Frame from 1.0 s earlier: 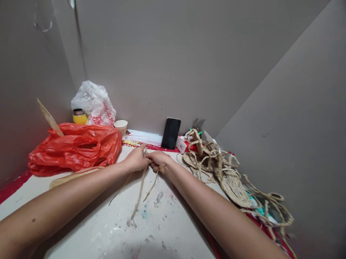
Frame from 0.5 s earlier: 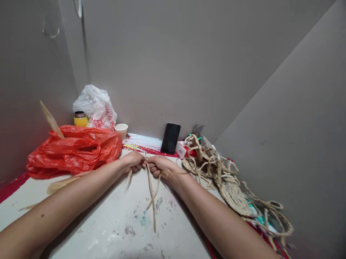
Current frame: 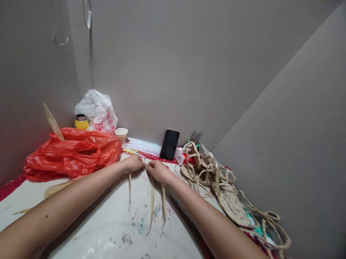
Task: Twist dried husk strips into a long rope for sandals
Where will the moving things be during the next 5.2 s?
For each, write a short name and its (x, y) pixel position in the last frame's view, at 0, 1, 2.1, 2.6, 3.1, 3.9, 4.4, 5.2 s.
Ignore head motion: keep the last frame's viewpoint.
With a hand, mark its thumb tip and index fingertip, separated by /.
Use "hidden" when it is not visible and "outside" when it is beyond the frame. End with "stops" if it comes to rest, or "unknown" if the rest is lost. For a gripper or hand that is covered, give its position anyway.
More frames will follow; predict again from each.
partly braided husk rope with loose strands: (148, 173) (140, 176) (139, 172) (142, 172) (148, 176) (145, 170) stops
left hand: (146, 167)/(144, 169) (146, 168)/(143, 167) (143, 169)/(144, 170) (141, 168)/(140, 170) (147, 181)/(148, 179) (144, 165)/(143, 169) (145, 169)/(144, 170) (144, 169)/(143, 171)
right hand: (147, 168)/(148, 173) (140, 175)/(140, 181) (142, 165)/(144, 173) (141, 166)/(142, 167) unknown

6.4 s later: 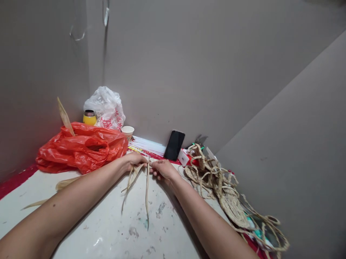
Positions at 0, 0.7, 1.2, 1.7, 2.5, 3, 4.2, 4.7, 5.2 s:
partly braided husk rope with loose strands: (148, 167) (147, 168) (148, 165) (146, 166) (149, 168) (151, 174) (152, 172) (149, 175) (150, 172)
right hand: (149, 164)/(152, 168) (171, 152)/(169, 154) (150, 158)/(147, 166) (148, 160)/(150, 167) (146, 163)/(145, 164) (147, 163)/(146, 167) (151, 170)/(154, 173) (148, 172)/(150, 179) (151, 163)/(156, 173)

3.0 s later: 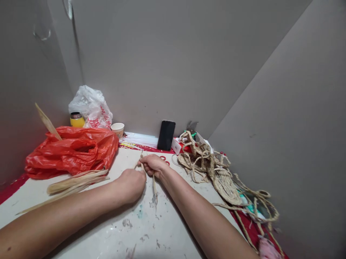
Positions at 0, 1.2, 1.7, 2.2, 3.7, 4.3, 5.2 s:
right hand: (138, 157)/(137, 161) (143, 164)/(145, 167) (139, 166)/(141, 173) (139, 157)/(145, 166) (141, 163)/(145, 165) (139, 163)/(143, 166) (142, 163)/(143, 170)

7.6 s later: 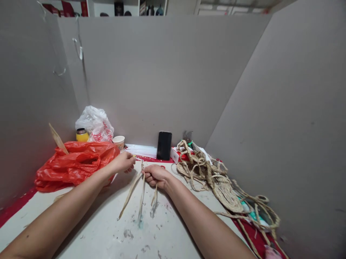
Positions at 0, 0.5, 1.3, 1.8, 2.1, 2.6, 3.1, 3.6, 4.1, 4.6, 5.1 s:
partly braided husk rope with loose strands: (143, 175) (144, 178) (141, 180) (143, 178) (141, 177) (142, 177) (145, 180) (142, 178) (145, 181) (144, 182) (142, 183)
left hand: (141, 163)/(137, 167) (145, 172)/(141, 178) (143, 173)/(138, 177) (144, 173)/(142, 176) (144, 174)/(140, 176) (143, 176)/(140, 180) (143, 188)/(145, 186) (139, 168)/(138, 172) (143, 176)/(139, 180) stops
right hand: (141, 171)/(144, 173) (142, 176)/(143, 179) (140, 182)/(142, 187) (144, 162)/(148, 173) (140, 170)/(140, 179) (143, 175)/(146, 179) (141, 176)/(147, 177) (141, 175)/(146, 177) (142, 179)/(147, 181) (145, 181)/(151, 182) (142, 188)/(144, 193)

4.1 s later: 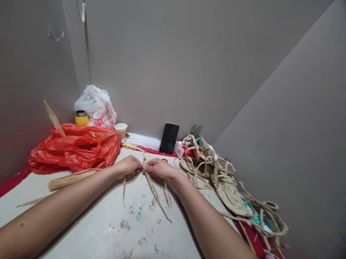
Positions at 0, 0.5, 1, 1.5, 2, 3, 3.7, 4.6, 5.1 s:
right hand: (143, 170)/(148, 172) (146, 172)/(152, 174) (141, 179)/(143, 185) (145, 159)/(149, 169) (139, 162)/(142, 170) (139, 167)/(142, 170) (139, 168)/(142, 173) (136, 176)/(140, 183) (141, 159)/(142, 169)

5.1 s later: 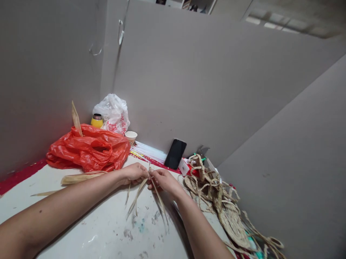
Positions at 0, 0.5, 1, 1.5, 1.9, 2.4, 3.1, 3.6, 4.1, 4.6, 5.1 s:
bunch of dried husk strips: (82, 178) (82, 178) (82, 178) (88, 182) (87, 150) (71, 170) (72, 155) (74, 162) (72, 164) (69, 171) (68, 170)
left hand: (152, 177)/(146, 179) (149, 183)/(147, 184) (118, 171)/(115, 171) (103, 166)/(101, 168) (88, 137)/(87, 135) (91, 149)/(87, 149) (88, 135)/(84, 132) (93, 134)/(88, 134) (93, 136)/(88, 137) (86, 149)/(83, 147) (89, 149)/(84, 146)
right hand: (150, 169)/(150, 179) (147, 176)/(149, 184) stops

